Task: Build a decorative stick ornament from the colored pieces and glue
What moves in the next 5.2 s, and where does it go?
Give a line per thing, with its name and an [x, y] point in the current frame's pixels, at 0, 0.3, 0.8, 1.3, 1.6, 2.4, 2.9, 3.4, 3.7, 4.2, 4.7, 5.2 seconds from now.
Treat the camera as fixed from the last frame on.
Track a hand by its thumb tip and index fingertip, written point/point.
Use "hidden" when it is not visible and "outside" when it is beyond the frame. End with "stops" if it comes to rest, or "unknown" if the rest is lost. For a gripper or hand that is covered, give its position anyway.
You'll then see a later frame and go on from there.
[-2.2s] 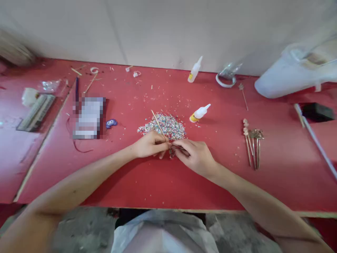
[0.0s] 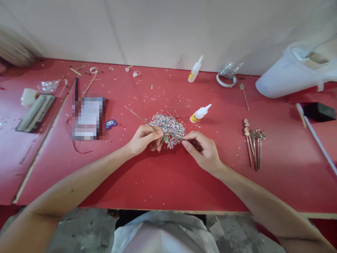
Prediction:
gold hairpin stick with jeweled flower head: [150, 126] [149, 125] [152, 127] [158, 127] [158, 124] [152, 132] stops
left hand: [163, 133]/[157, 146] [163, 132]/[157, 146] [167, 134]/[159, 148] [170, 140]/[167, 148] [173, 147]/[175, 149] [174, 148]/[176, 140] [173, 143]/[173, 137] stops
right hand: [184, 142]/[184, 143] [183, 144]/[184, 144] [177, 148]/[174, 137] [184, 142]/[178, 136] [185, 142]/[180, 135] [181, 144]/[175, 133] [186, 138]/[186, 137] [186, 138]/[186, 140] [185, 139]/[185, 141] [186, 139]/[185, 140] [185, 140]/[183, 138] [186, 141]/[182, 140]

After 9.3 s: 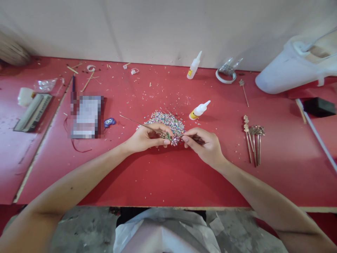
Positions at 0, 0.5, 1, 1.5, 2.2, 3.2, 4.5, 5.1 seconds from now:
gold hairpin stick with jeweled flower head: [148, 128] [148, 128] [150, 127] [153, 130] [178, 114] [165, 158] [166, 170] [162, 172]
dark metal tweezers: [192, 136] [191, 137] [184, 141] [189, 138] [202, 124] hidden [182, 138] [179, 150]
left hand: [171, 143]/[171, 137] [169, 145]/[170, 139] [171, 142]/[171, 135] [170, 139]/[168, 136] [137, 146]/[128, 146] [134, 125]/[124, 117] [171, 161]/[160, 161] [170, 160]/[165, 158]
right hand: [183, 138]/[183, 140] [182, 139]/[182, 140] [170, 149]/[173, 132] [178, 143]/[176, 130] [193, 125]/[190, 115] [185, 141]/[171, 133] [174, 141]/[169, 137] [172, 154]/[165, 150]

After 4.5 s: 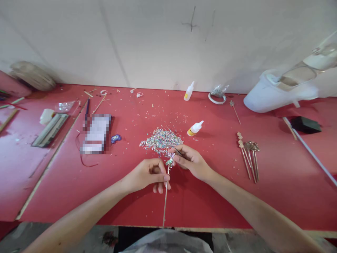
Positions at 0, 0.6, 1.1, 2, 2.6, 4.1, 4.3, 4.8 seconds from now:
gold hairpin stick with jeweled flower head: [167, 185] [163, 186] [155, 176] [151, 172] [149, 171] [158, 167] stops
dark metal tweezers: [182, 154] [179, 166] [188, 150] [191, 149] stops
white glue bottle with yellow label: [195, 129] [195, 129] [195, 129] [195, 129] [194, 135] [181, 132] [181, 132] [183, 134]
left hand: [172, 176]/[162, 176] [171, 174]/[166, 173] [161, 159]/[157, 157] [158, 155]/[155, 155] [159, 156]/[156, 153] [167, 155]/[164, 153] stops
right hand: [174, 157]/[170, 153] [173, 169]/[166, 165] [182, 149]/[179, 148] [190, 136]/[200, 138] [192, 136]/[194, 131] [184, 124]/[182, 135] [183, 124]/[183, 135] [182, 127]/[181, 133]

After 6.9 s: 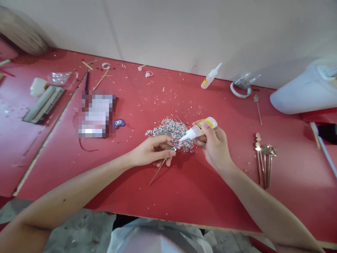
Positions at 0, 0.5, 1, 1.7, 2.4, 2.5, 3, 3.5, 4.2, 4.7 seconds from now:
white glue bottle with yellow label: [199, 129] [208, 128] [203, 132] stops
right hand: [203, 121]/[195, 128] [218, 117]/[204, 122] [202, 127]/[200, 127] stops

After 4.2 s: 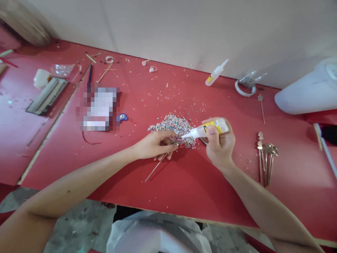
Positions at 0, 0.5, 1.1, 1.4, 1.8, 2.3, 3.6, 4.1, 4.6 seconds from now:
white glue bottle with yellow label: [206, 129] [206, 130] [207, 133] [207, 133] [203, 144] [203, 145] [207, 127] stops
right hand: [208, 126]/[205, 124] [207, 125]/[204, 124] [206, 130]/[204, 127] [206, 131]/[205, 127] [193, 144]/[197, 136] [191, 145]/[196, 137] [210, 121]/[203, 124] [212, 118]/[202, 124] [211, 121]/[202, 125]

